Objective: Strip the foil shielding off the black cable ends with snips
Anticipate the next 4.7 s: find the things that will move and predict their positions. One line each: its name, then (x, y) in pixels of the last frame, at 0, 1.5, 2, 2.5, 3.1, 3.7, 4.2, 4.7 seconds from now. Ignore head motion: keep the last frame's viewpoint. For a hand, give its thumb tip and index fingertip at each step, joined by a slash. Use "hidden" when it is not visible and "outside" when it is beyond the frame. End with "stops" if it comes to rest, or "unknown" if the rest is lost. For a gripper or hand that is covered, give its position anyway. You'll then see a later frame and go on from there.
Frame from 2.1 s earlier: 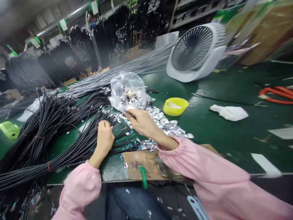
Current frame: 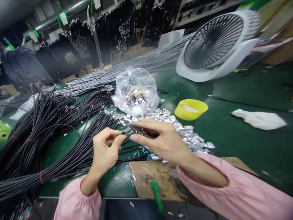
dark thread snips: (149, 131) (157, 125) (154, 131) (153, 130) (147, 137) (149, 139) stops
black cable: (123, 133) (126, 134) (128, 138) (129, 137) (123, 139) (120, 138) stops
left hand: (125, 133)/(124, 137) (131, 134)/(129, 139) (128, 138)/(129, 141) (134, 140)/(134, 145) (121, 138)/(123, 144) (117, 138)/(121, 143) stops
right hand: (129, 131)/(128, 129) (138, 123)/(136, 127) (138, 132)/(137, 139) (136, 135)/(138, 140) (125, 142)/(138, 147) (131, 134)/(124, 139) stops

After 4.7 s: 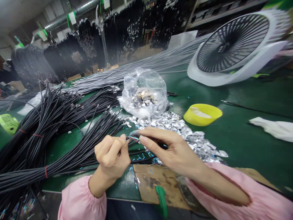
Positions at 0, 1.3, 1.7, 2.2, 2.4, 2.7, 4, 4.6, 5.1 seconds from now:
dark thread snips: (159, 142) (160, 131) (166, 137) (185, 120) (169, 131) (165, 133) (158, 136) (156, 138) (154, 142)
black cable: (127, 139) (134, 140) (134, 137) (129, 137) (127, 137) (131, 138) (129, 137) (133, 139) (133, 140)
left hand: (124, 138)/(127, 144) (138, 143)/(138, 145) (137, 140)/(136, 149) (135, 139)/(131, 145) (132, 137)/(128, 143) (133, 138)/(130, 145) (132, 138)/(129, 145) (135, 141)/(136, 146) (137, 141)/(136, 143)
right hand: (137, 135)/(130, 140) (138, 134)/(148, 146) (162, 123)/(157, 132) (153, 119)/(156, 129) (145, 126)/(149, 135) (144, 132)/(147, 142) (144, 134)/(145, 142) (143, 133)/(147, 145) (144, 137)/(142, 144)

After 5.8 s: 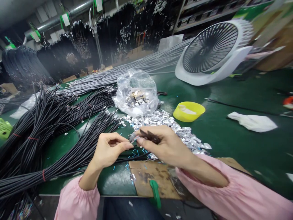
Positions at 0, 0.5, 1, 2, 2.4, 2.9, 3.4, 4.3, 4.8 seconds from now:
dark thread snips: (151, 137) (149, 136) (150, 139) (151, 140) (152, 138) (154, 137) (154, 138) (169, 117) (155, 136)
black cable: (128, 141) (118, 135) (121, 135) (122, 138) (123, 136) (123, 135) (129, 138) stops
left hand: (135, 143)/(129, 149) (119, 136)/(115, 144) (122, 137)/(118, 143) (118, 138)/(124, 141) (120, 138)/(124, 141) (126, 132)/(124, 145) (131, 139)/(129, 144) (128, 139)/(127, 144) (130, 139)/(131, 146)
right hand: (136, 136)/(135, 144) (132, 132)/(125, 130) (131, 134)/(124, 136) (131, 134)/(125, 139) (133, 132)/(125, 136) (133, 132)/(129, 134) (138, 135)/(137, 142) (141, 120)/(149, 133) (141, 126)/(144, 136)

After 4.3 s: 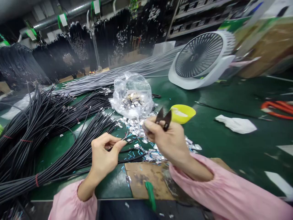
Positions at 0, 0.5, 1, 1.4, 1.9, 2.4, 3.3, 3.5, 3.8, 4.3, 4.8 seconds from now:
dark thread snips: (163, 120) (150, 139) (153, 138) (150, 137) (148, 131) (145, 128) (145, 134) (146, 134) (159, 116) (142, 127) (144, 126)
black cable: (122, 139) (124, 140) (125, 139) (123, 139) (121, 138) (124, 139) (124, 139) (121, 137) (111, 132) hidden hidden
black cable: hidden hidden hidden hidden hidden hidden hidden hidden hidden (103, 127) (120, 125)
left hand: (125, 141)/(124, 147) (126, 141)/(127, 148) (127, 141)/(127, 147) (124, 140)/(124, 145) (123, 139)/(125, 146) (126, 140)/(125, 149) (127, 141)/(126, 147) (120, 136)/(121, 144) (112, 131)/(113, 134) (106, 126)/(106, 127) (121, 132)/(122, 126)
right hand: (137, 122)/(145, 136) (137, 128)/(139, 138) (138, 127)/(140, 137) (133, 133)/(135, 139) (131, 136)/(130, 139) (130, 137)/(125, 135) (132, 135)/(136, 143) (134, 137)/(141, 145) (143, 118)/(140, 127) (137, 125)/(126, 125) (132, 124)/(128, 125)

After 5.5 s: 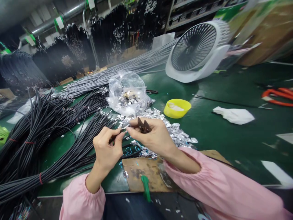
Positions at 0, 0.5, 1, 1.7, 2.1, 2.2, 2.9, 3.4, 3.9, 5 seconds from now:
dark thread snips: (144, 126) (137, 127) (140, 134) (146, 128) (144, 122) (140, 128) (151, 113) (144, 127) (140, 129) (138, 135)
black cable: (120, 131) (115, 130) (115, 130) (120, 132) (120, 134) (119, 133) (117, 129) (119, 130) (121, 132) (112, 133)
left hand: (122, 132)/(122, 132) (118, 130)/(117, 131) (119, 130)/(117, 132) (123, 133)/(121, 136) (123, 134)/(124, 144) (122, 132)/(123, 142) (120, 125)/(119, 134) (120, 130)/(123, 133) (123, 133)/(123, 135) (110, 134)/(113, 135)
right hand: (127, 128)/(132, 135) (124, 127)/(121, 120) (123, 129)/(117, 130) (129, 130)/(126, 132) (125, 125)/(126, 130) (125, 128)/(125, 131) (130, 115)/(136, 121) (125, 127)/(128, 134) (128, 129)/(136, 138) (123, 130)/(118, 135)

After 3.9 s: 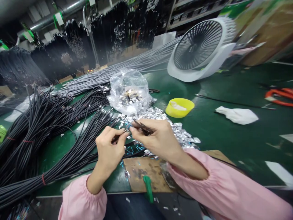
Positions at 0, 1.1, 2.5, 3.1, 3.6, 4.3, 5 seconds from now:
dark thread snips: (143, 128) (142, 134) (141, 132) (168, 122) (170, 105) (151, 122) (153, 130)
black cable: (124, 131) (115, 133) (120, 134) (119, 134) (121, 135) (122, 134) (119, 131)
left hand: (125, 132)/(125, 134) (112, 133)/(115, 134) (127, 136)/(126, 144) (129, 132)/(126, 145) (128, 135)/(120, 143) (127, 134)/(121, 142) (124, 131)/(120, 140)
right hand: (131, 128)/(139, 138) (126, 129)/(120, 134) (124, 130)/(133, 138) (144, 117)/(144, 128) (138, 110)/(145, 119) (130, 128)/(129, 131) (132, 128)/(128, 130)

